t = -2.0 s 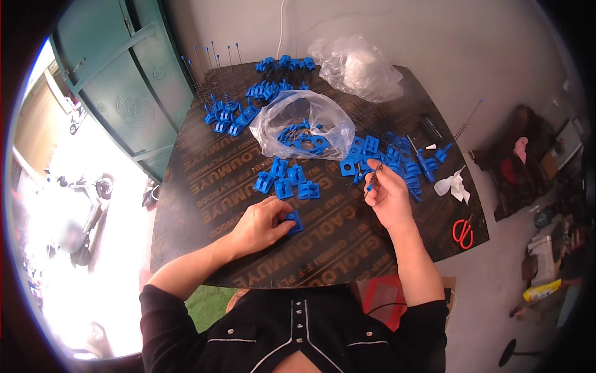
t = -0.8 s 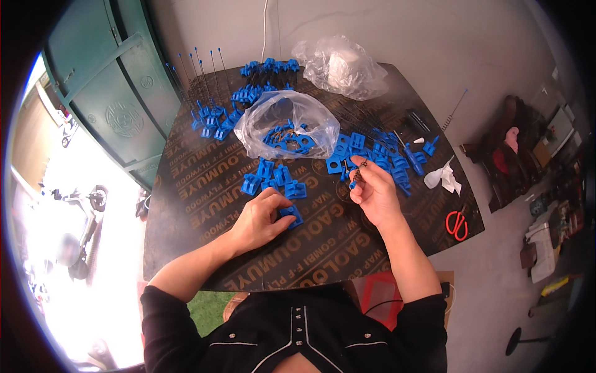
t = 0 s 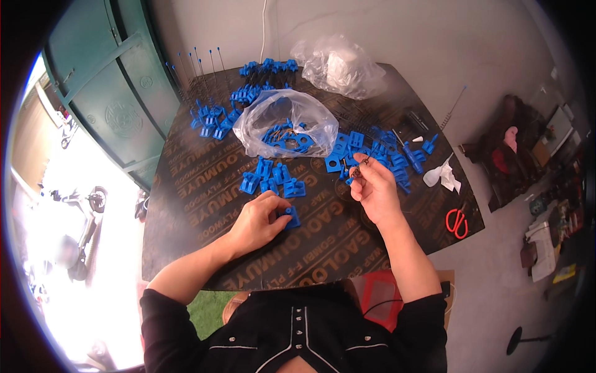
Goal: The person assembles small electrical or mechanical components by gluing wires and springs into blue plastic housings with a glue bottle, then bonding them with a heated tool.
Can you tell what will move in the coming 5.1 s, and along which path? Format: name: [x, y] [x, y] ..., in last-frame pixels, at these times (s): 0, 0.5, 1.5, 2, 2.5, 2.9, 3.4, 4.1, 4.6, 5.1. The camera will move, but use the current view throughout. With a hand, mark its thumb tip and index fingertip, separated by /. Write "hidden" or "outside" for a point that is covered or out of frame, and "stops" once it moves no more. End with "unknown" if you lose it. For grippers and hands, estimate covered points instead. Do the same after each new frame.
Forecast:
blue plastic housing: [292, 217] [293, 216] [291, 221] [288, 220] [289, 219] [282, 217] [290, 226] [286, 247] stops
spring rod with blue tips: [359, 171] [378, 164] [364, 177] [360, 177] [357, 182] [360, 177] stops
white glue bottle: [433, 176] [433, 176] [433, 176] [433, 176] [433, 176] [433, 176] [433, 175] [385, 198] [330, 240] [337, 236]
left hand: [288, 218]/[288, 209] [288, 218]/[288, 210] [285, 219]/[284, 212] [283, 219]/[283, 211] [283, 216]/[284, 208] [279, 213]/[281, 205] [286, 219]/[291, 214] [280, 243]/[282, 234] stops
right hand: [364, 164]/[357, 158] [383, 156]/[376, 151] [359, 173]/[367, 164] [359, 173]/[365, 165] [356, 173]/[368, 163] [411, 183]/[416, 184] [430, 179]/[441, 171] [380, 205]/[381, 194] [333, 249]/[329, 234] [345, 244]/[346, 231]

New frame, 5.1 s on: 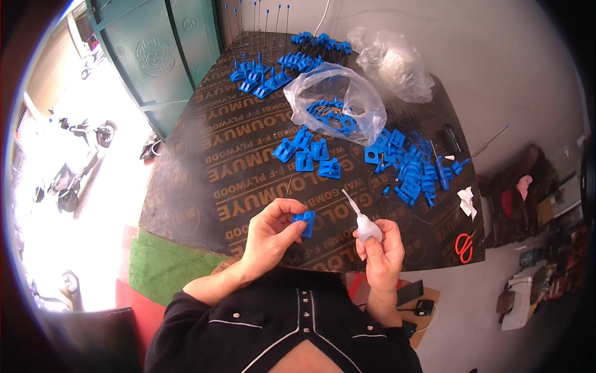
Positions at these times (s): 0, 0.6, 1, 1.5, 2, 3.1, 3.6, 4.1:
white glue bottle: [368, 228] [378, 229] [376, 235] stops
right hand: [370, 238]/[371, 224] [385, 233]/[381, 222] [383, 236]/[380, 225] [379, 239]/[380, 228] [377, 240]/[380, 229] [376, 240]/[379, 230] [376, 240]/[380, 230] [377, 241]/[384, 228]

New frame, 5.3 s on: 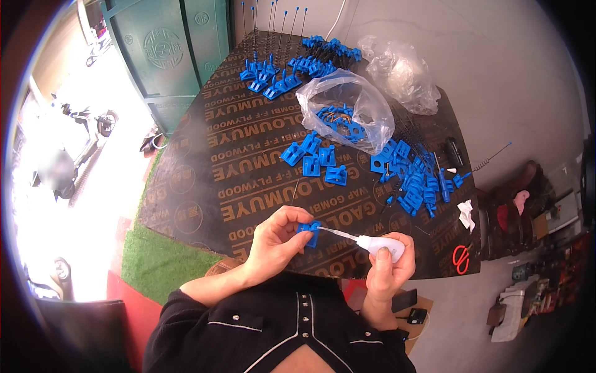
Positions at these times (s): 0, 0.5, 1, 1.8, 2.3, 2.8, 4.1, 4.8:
white glue bottle: [381, 246] [380, 246] [380, 246] [380, 246] [380, 246] [379, 245] [380, 234] [383, 230]
right hand: [380, 249]/[388, 237] [381, 248]/[388, 237] [380, 249]/[388, 236] [379, 249]/[387, 236] [380, 249]/[388, 235] [379, 248]/[385, 236] [392, 236]/[377, 229] [393, 234]/[379, 225]

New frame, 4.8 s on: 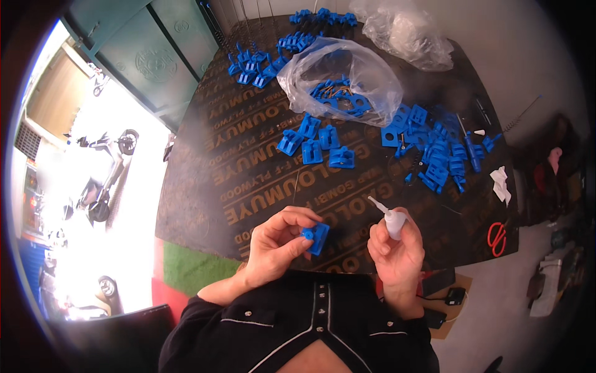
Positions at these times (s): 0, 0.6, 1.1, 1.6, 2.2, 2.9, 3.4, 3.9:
blue plastic housing: [317, 239] [313, 231] [312, 228] [298, 216] [320, 185] [329, 187] [326, 192] [326, 192]
white glue bottle: [394, 222] [406, 226] [457, 222] [488, 197] [484, 179] [488, 182] stops
left hand: [310, 241]/[311, 225] [305, 233]/[307, 220] [307, 229]/[306, 216] [292, 214]/[295, 200] [313, 183]/[317, 169] [323, 183]/[327, 171] [319, 190]/[325, 178] [318, 189]/[324, 177]
right hand: [410, 223]/[393, 213] [409, 233]/[400, 213] [457, 231]/[456, 206] [486, 194]/[486, 191] [479, 180]/[487, 183] [422, 163]/[429, 171] [420, 160]/[420, 171] [418, 156]/[422, 167]

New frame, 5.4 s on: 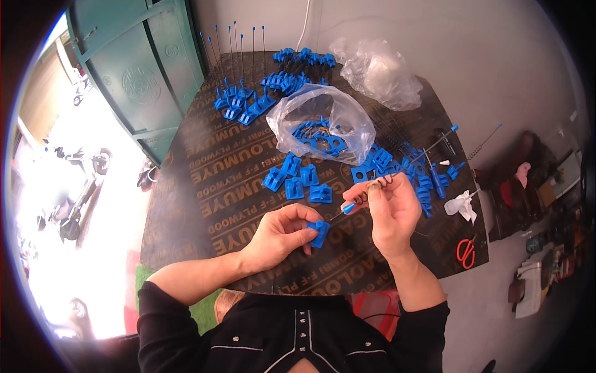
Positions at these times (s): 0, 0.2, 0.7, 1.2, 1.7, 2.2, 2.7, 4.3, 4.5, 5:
blue plastic housing: [319, 233] [319, 235] [315, 230] [319, 238] [320, 243] [321, 245] [322, 249] [320, 239] stops
spring rod with blue tips: [382, 183] [380, 189] [372, 179] [359, 170] [350, 180] [351, 180] [352, 174] [367, 196] [366, 198] [361, 206]
left hand: [315, 232]/[320, 220] [315, 234]/[320, 221] [311, 228]/[315, 216] [315, 243]/[322, 218] [317, 249]/[327, 218] [316, 252]/[326, 221] [317, 253]/[325, 232] [317, 242]/[322, 221] unknown
right hand: [374, 185]/[372, 187] [366, 194]/[372, 192] [360, 187]/[365, 183] [358, 166]/[357, 175] [348, 170]/[348, 181] [350, 168]/[348, 180] [352, 165]/[350, 176] [349, 210]/[358, 203] [346, 212]/[357, 205] [339, 219]/[353, 209]

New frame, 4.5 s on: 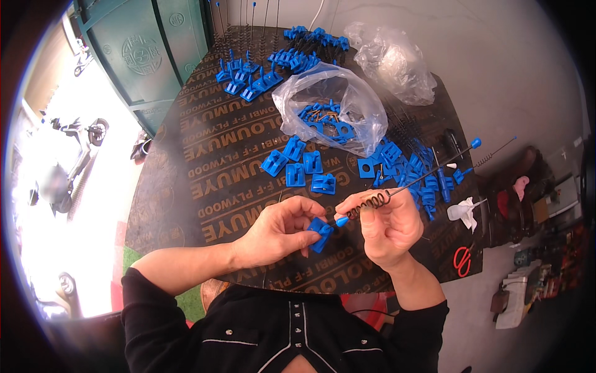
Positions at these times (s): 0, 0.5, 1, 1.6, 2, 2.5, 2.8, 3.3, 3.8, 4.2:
spring rod with blue tips: [381, 199] [375, 207] [367, 210] [376, 208] [377, 209] [374, 209] [374, 210] [371, 207] [365, 203] [361, 204]
right hand: [355, 210]/[367, 203] [346, 216]/[363, 208] [338, 217]/[354, 209] [346, 216]/[363, 208] [347, 217]/[363, 207] [345, 217]/[361, 207] [344, 217]/[362, 208] [343, 216]/[360, 207] [340, 212]/[352, 205] [337, 215]/[349, 204]

